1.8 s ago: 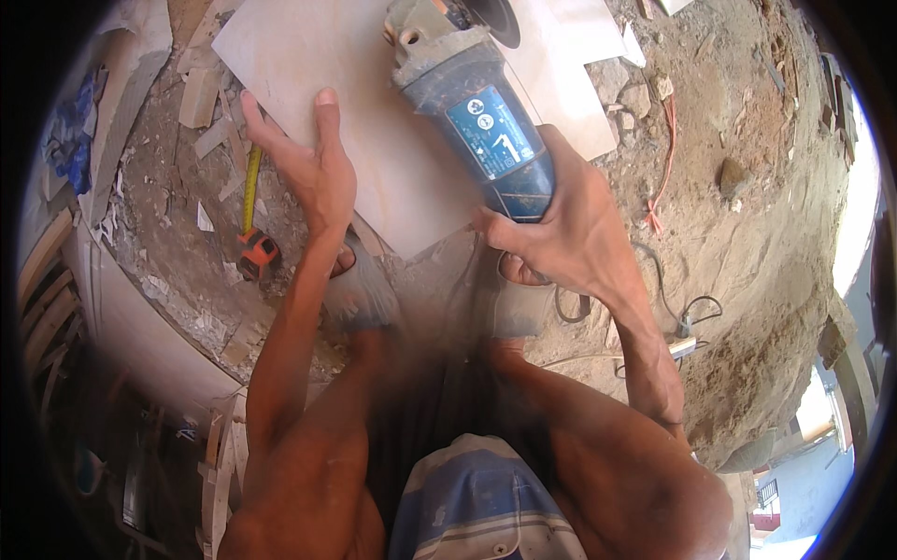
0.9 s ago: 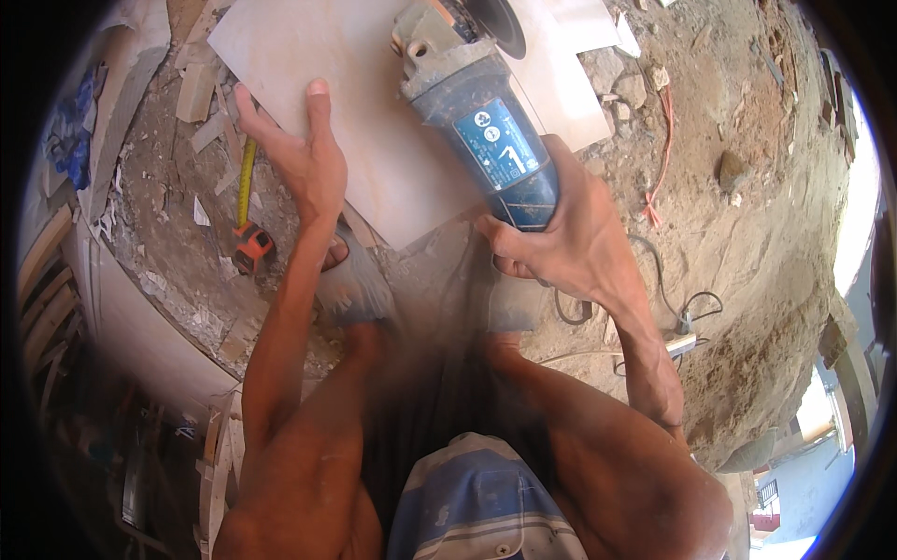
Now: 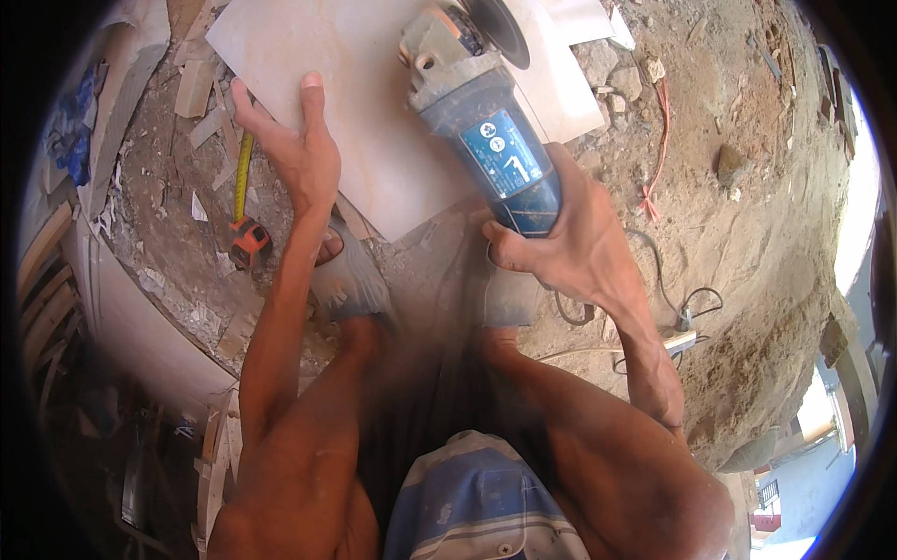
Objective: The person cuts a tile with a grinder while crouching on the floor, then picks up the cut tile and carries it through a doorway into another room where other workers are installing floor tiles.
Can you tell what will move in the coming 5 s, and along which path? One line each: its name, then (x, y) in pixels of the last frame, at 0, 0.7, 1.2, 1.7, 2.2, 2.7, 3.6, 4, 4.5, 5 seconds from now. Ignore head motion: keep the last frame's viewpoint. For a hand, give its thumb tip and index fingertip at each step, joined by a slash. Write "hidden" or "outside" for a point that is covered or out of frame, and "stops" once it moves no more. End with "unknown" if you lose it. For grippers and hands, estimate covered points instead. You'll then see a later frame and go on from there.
blue angle grinder: (486, 127) (500, 146) (507, 158) (513, 172) (520, 182) (520, 193) (533, 211) (539, 223) (548, 233) (556, 242)
right hand: (498, 235)/(519, 173) (507, 247)/(535, 184) (513, 257)/(539, 194) (518, 265)/(543, 207) (521, 271)/(547, 217) (524, 279)/(548, 225) (533, 295)/(557, 237) (541, 302)/(564, 248) (549, 312)/(568, 250) (554, 322)/(580, 268)

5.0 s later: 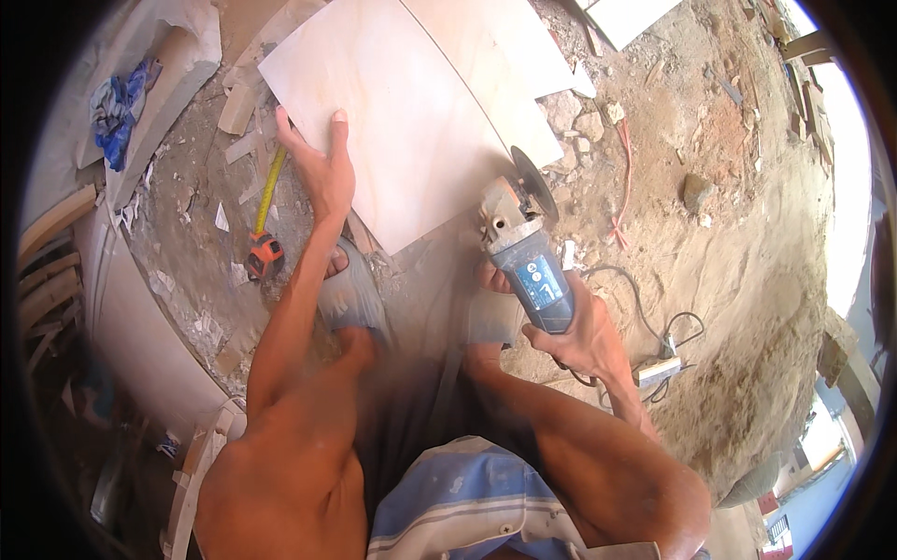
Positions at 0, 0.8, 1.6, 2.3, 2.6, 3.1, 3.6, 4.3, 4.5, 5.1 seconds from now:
blue angle grinder: (530, 262) (405, 60) (372, 16) (373, 15) (372, 15) (366, 5) (365, 4) (367, 11) stops
right hand: (529, 331)/(553, 286) (413, 148)/(446, 99) (380, 78)/(420, 46) (378, 78)/(418, 49) (377, 78)/(416, 55) (363, 63)/(404, 46) (365, 61)/(407, 46) (369, 68)/(410, 54) (368, 70)/(407, 55) (375, 76)/(411, 56)

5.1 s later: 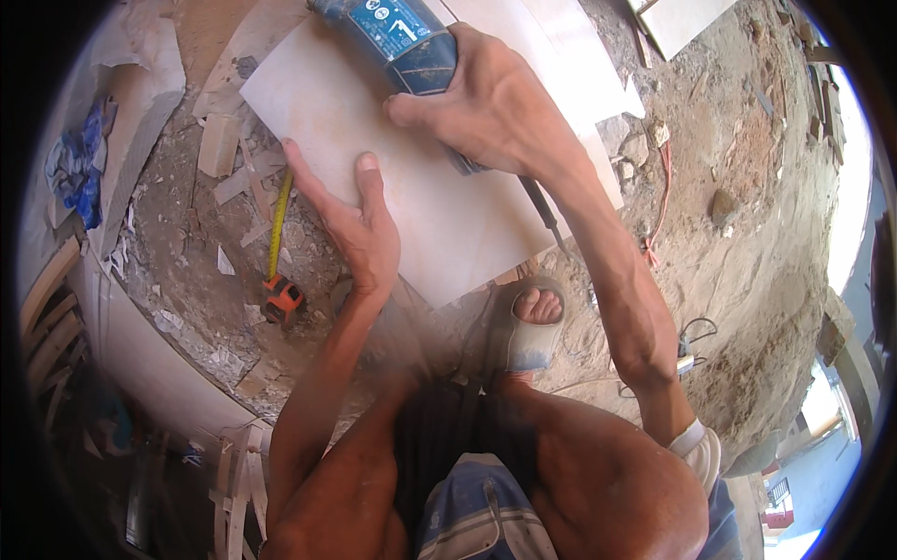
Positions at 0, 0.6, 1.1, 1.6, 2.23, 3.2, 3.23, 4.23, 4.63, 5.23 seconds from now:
blue angle grinder: (387, 22) (391, 30) (388, 39) (400, 40) (409, 47) (420, 58) (421, 59) (430, 72) (434, 77) (442, 90)
right hand: (403, 112)/(440, 72) (411, 119)/(445, 80) (414, 128)/(457, 98) (421, 134)/(465, 110) (429, 146)/(473, 118) (445, 161)/(474, 114) (445, 162)/(475, 114) (456, 174)/(494, 143) (463, 186)/(489, 136) (471, 199)/(496, 151)

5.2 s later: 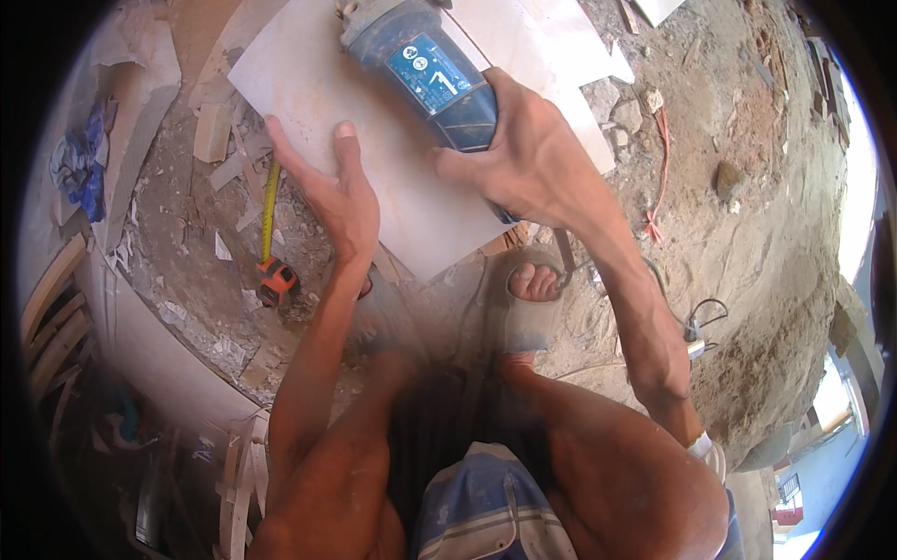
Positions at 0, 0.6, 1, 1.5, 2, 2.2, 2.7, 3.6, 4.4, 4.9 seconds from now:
blue angle grinder: (415, 59) (423, 65) (428, 72) (433, 73) (435, 77) (437, 78) (442, 87) (451, 98) (458, 108) (464, 113)
right hand: (446, 161)/(477, 118) (452, 166)/(492, 126) (457, 173)/(494, 131) (461, 176)/(488, 129) (466, 182)/(492, 134) (465, 183)/(492, 136) (474, 191)/(499, 146) (485, 203)/(505, 155) (490, 212)/(508, 162) (494, 216)/(517, 161)

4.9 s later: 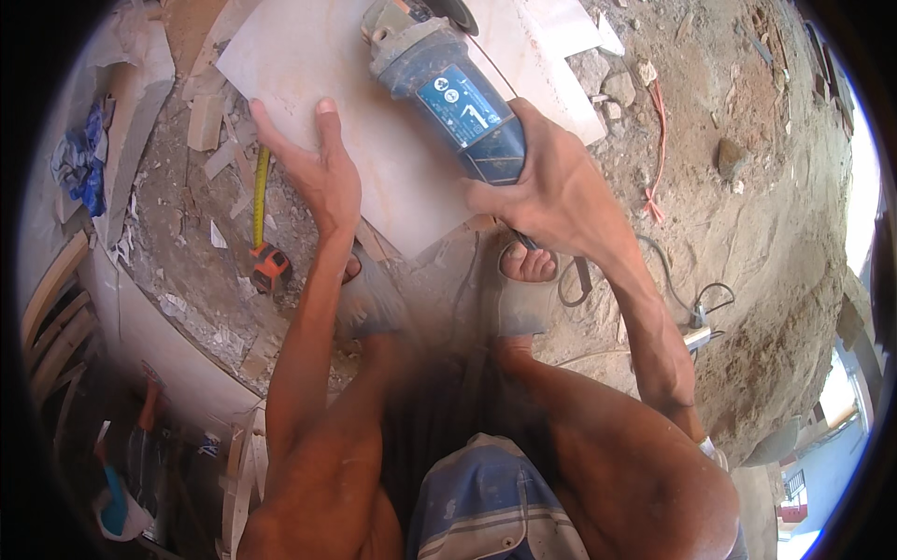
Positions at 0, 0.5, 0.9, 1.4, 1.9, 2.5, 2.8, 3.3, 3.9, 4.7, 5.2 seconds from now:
blue angle grinder: (443, 85) (449, 94) (455, 100) (460, 106) (466, 112) (474, 122) (478, 125) (479, 128) (484, 135) (492, 145) (498, 150)
right hand: (476, 186)/(502, 133) (482, 201)/(503, 150) (485, 209)/(508, 158) (489, 213)/(511, 163) (491, 216)/(515, 167) (497, 226)/(521, 176) (500, 229)/(522, 174) (501, 232)/(521, 179) (511, 233)/(532, 182) (514, 244)/(529, 203) (519, 246)/(538, 193)

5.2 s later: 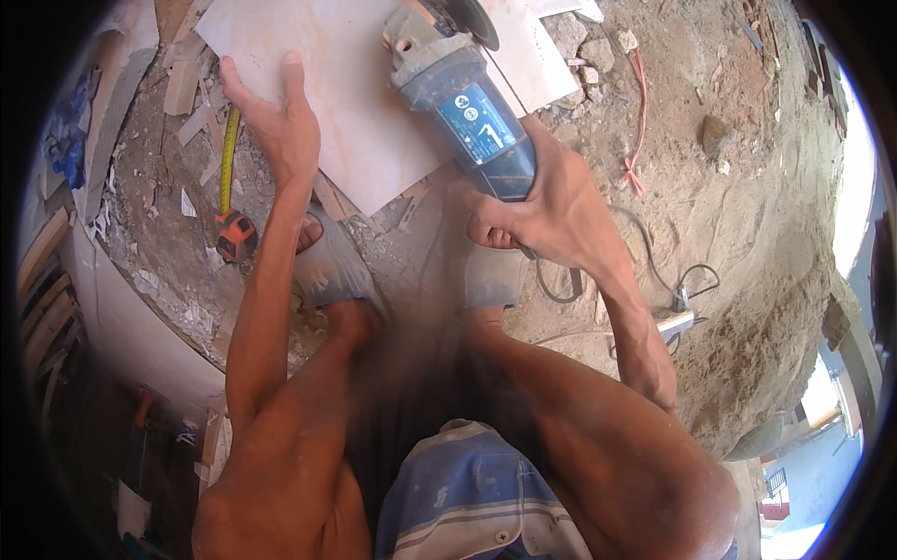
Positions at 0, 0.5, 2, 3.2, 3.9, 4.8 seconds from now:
blue angle grinder: (462, 102) (466, 107) (483, 127) (505, 163) (519, 191) (529, 211)
right hand: (483, 200)/(506, 149) (486, 205)/(506, 150) (494, 225)/(520, 168) (508, 248)/(534, 201) (530, 276)/(545, 221) (534, 290)/(556, 240)

